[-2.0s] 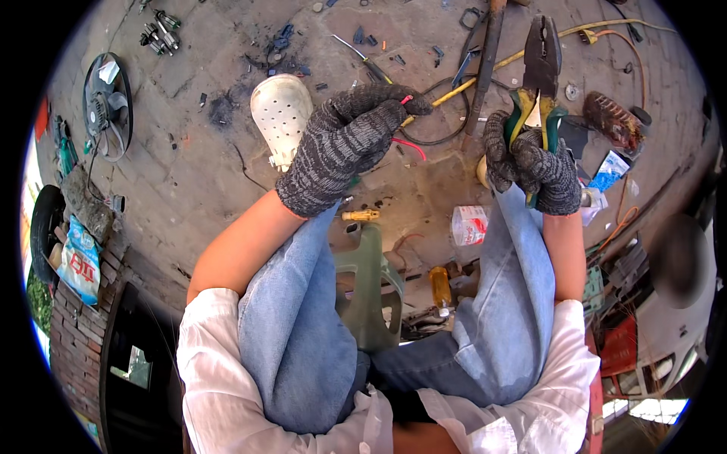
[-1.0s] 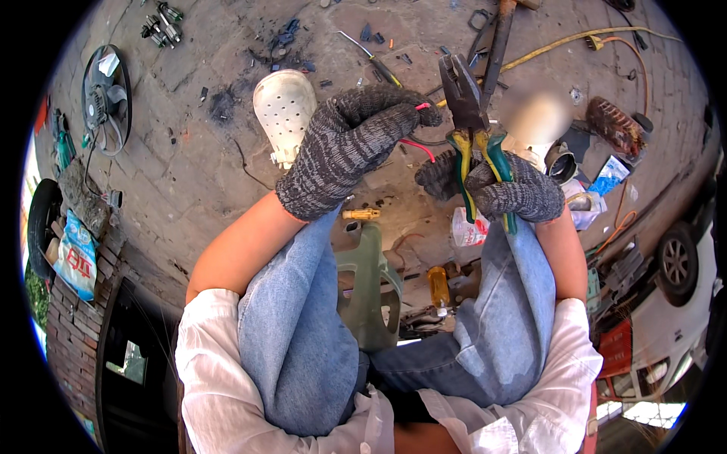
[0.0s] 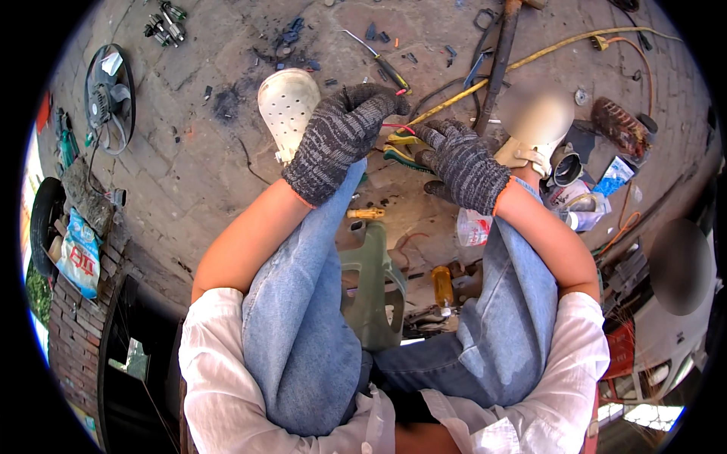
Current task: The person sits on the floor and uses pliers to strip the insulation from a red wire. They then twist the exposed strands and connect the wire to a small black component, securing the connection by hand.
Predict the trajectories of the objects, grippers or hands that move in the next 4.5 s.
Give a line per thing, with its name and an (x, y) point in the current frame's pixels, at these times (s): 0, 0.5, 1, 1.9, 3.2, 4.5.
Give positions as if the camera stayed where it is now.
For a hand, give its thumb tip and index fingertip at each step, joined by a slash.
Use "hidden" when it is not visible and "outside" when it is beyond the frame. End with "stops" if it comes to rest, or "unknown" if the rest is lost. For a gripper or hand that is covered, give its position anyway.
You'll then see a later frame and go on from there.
short red wire: (394, 125) (361, 111) (352, 98) outside outside (442, 419)
thin metal knife blade: (474, 69) (474, 69) (491, 323) outside hidden hidden
left hand: (386, 100)/(394, 100) (355, 106)/(362, 106) (362, 104)/(366, 106) outside outside/(471, 453) outside
right hand: (428, 180)/(425, 153) (428, 129)/(428, 114) (464, 66)/(481, 67) outside outside (425, 424)/(428, 420)

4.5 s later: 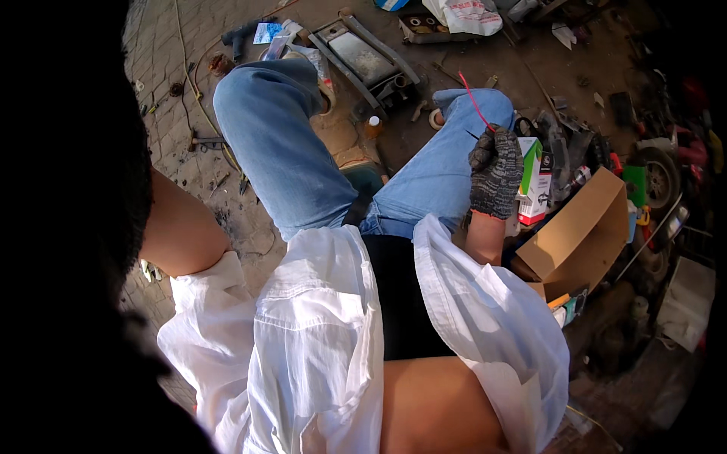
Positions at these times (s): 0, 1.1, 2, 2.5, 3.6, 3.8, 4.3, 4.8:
short red wire: (474, 102) (442, 81) (411, 82) (396, 113) (395, 94) (398, 93) (393, 99) (395, 98)
right hand: (500, 134)/(492, 129) (479, 115)/(473, 109) (466, 112)/(462, 95) (443, 117)/(441, 109) (406, 104)/(409, 106) (410, 98)/(413, 99) (414, 90)/(412, 83) (424, 86)/(408, 80)

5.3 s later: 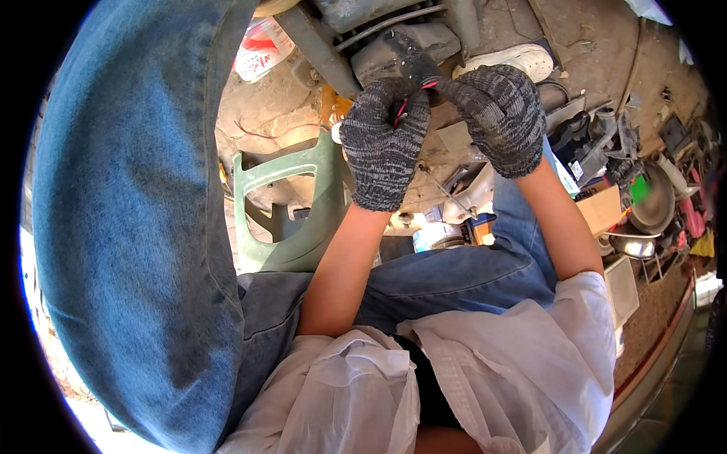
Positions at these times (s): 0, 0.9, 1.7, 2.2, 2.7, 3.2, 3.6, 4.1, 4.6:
left hand: (418, 97)/(409, 88) (426, 97)/(413, 88) (424, 99)/(409, 92) (427, 99)/(413, 93) (428, 101)/(418, 93) stops
right hand: (467, 104)/(439, 80) (466, 111)/(434, 85) (476, 108)/(441, 81) (485, 112)/(465, 89) (471, 110)/(444, 89) (472, 109)/(439, 86) (476, 115)/(444, 88) stops

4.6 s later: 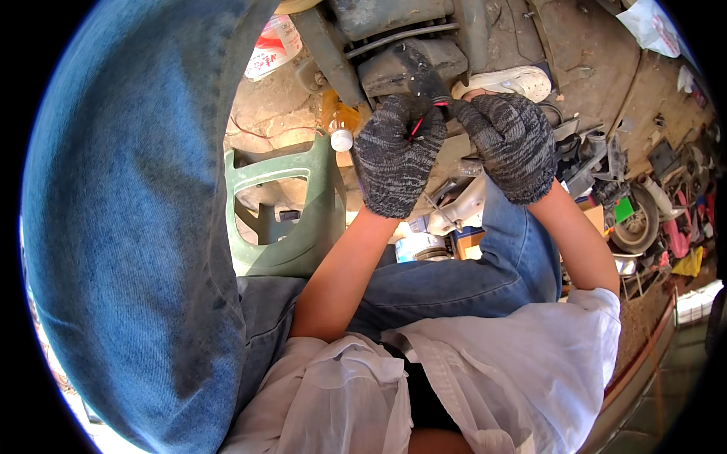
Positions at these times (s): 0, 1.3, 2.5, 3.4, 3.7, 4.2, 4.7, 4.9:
right hand: (477, 133)/(452, 104) (497, 139)/(477, 113) (479, 134)/(454, 102) (487, 134)/(467, 105) (480, 129)/(459, 102) (484, 122)/(458, 94) (484, 127)/(464, 99) (482, 128)/(461, 98)

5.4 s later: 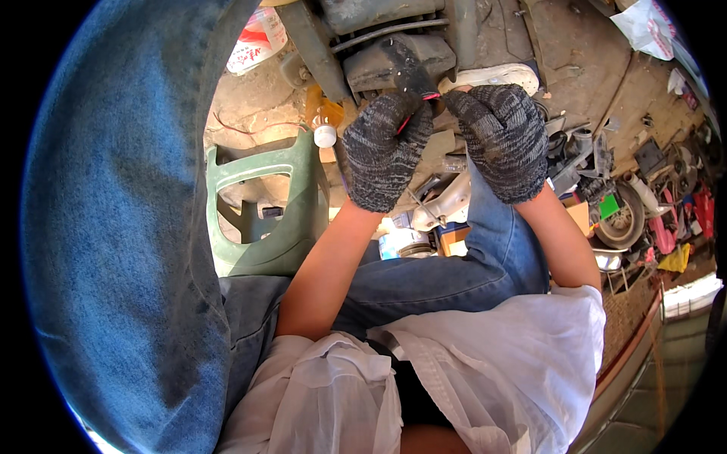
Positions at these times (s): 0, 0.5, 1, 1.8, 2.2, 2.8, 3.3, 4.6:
short red wire: (407, 118) (408, 115) (433, 98) (433, 97) (434, 97) (433, 96) (435, 96) (427, 95)
right hand: (471, 122)/(450, 94) (470, 128)/(449, 94) (468, 124)/(449, 96) (468, 123)/(448, 98) (466, 124)/(445, 95) (466, 122)/(444, 95) (466, 124)/(446, 93) (511, 122)/(512, 108)

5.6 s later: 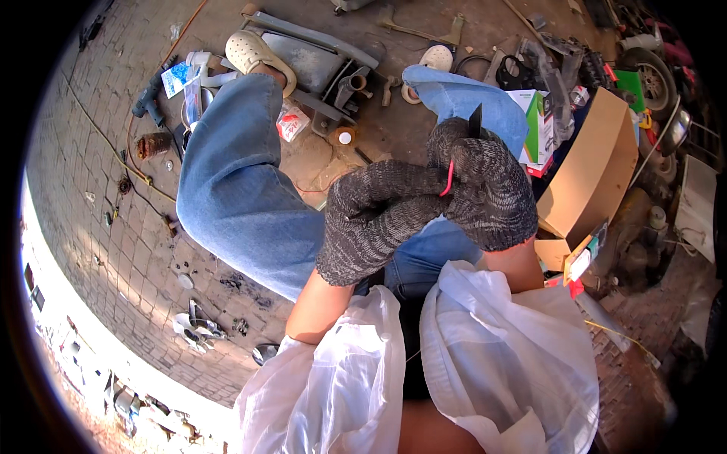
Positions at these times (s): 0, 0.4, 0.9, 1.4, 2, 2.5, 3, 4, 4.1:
short red wire: (450, 179) (459, 168) (446, 201) (415, 180) (361, 122) (363, 96) (367, 103) (359, 92) (358, 91)
left hand: (430, 213)/(432, 180) (429, 209)/(420, 188) (434, 206)/(433, 179) (403, 155)/(408, 145) (352, 104)/(352, 106) (344, 90)/(348, 88) (351, 86)/(355, 89) stops
right hand: (466, 150)/(441, 137) (448, 190)/(436, 170) (464, 187)/(456, 170) (416, 199)/(416, 179) (367, 130)/(360, 126) (373, 114)/(366, 105) (379, 106)/(376, 98) (363, 99)/(363, 88) (363, 99)/(363, 89)

